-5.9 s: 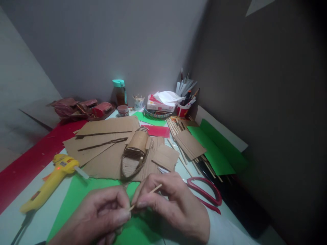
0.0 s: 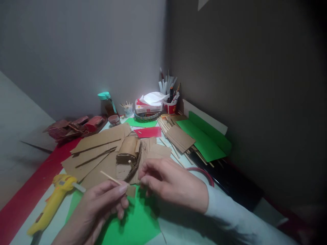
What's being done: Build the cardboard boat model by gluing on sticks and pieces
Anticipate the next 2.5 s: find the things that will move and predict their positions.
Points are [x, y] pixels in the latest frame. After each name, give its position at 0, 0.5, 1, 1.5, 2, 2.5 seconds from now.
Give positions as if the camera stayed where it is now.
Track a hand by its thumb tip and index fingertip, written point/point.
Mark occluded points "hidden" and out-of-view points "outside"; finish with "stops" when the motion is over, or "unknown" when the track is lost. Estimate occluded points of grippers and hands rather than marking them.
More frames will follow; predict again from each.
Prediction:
thin wooden stick: [113, 180] [113, 182] [102, 188] [52, 197] outside outside
small corrugated cardboard piece: [131, 191] [129, 194] [126, 197] [102, 215] [36, 215] outside
yellow hot glue gun: [58, 194] [58, 194] [58, 194] [58, 194] [51, 196] [45, 197]
left hand: [131, 187]/[129, 189] [135, 187]/[132, 193] [117, 187]/[118, 192] [57, 192]/[57, 168] [13, 187]/[30, 187] outside
right hand: [147, 180]/[142, 186] [132, 188]/[138, 191] [129, 195]/[130, 204] [103, 219]/[104, 213] [17, 192]/[23, 192] [37, 218]/[32, 218]

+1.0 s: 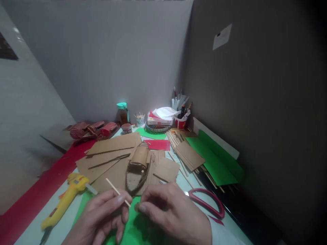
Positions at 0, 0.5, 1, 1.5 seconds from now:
thin wooden stick: [118, 193] [75, 193] [42, 173] outside
small corrugated cardboard piece: [137, 207] [114, 221] [62, 207] [2, 192]
yellow hot glue gun: [71, 193] [71, 193] [66, 193] [62, 193]
left hand: [132, 195]/[130, 201] [81, 189]/[81, 167] [57, 178]/[65, 181] outside/[12, 192]
right hand: [140, 205]/[140, 215] [115, 225]/[116, 219] [58, 183]/[61, 184] [55, 211]/[50, 211]

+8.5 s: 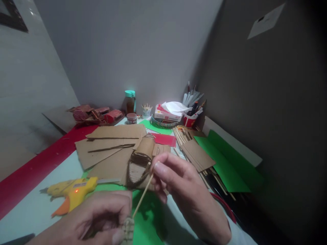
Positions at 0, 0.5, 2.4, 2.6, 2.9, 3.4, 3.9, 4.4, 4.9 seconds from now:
thin wooden stick: [143, 196] [136, 209] [139, 207] [142, 199] [145, 192] [142, 188] [140, 189] [127, 168] [116, 150]
small corrugated cardboard piece: hidden hidden hidden hidden hidden [132, 208] [132, 208] [122, 190] [111, 173]
small flat cardboard scrap: hidden hidden hidden hidden hidden outside outside outside [162, 230]
right hand: [153, 161]/[155, 174] [141, 171]/[145, 182] [135, 180]/[147, 183] [137, 177]/[147, 182] [142, 171]/[153, 178] [141, 173]/[151, 179] [144, 166]/[150, 175] [148, 167]/[148, 177] outside

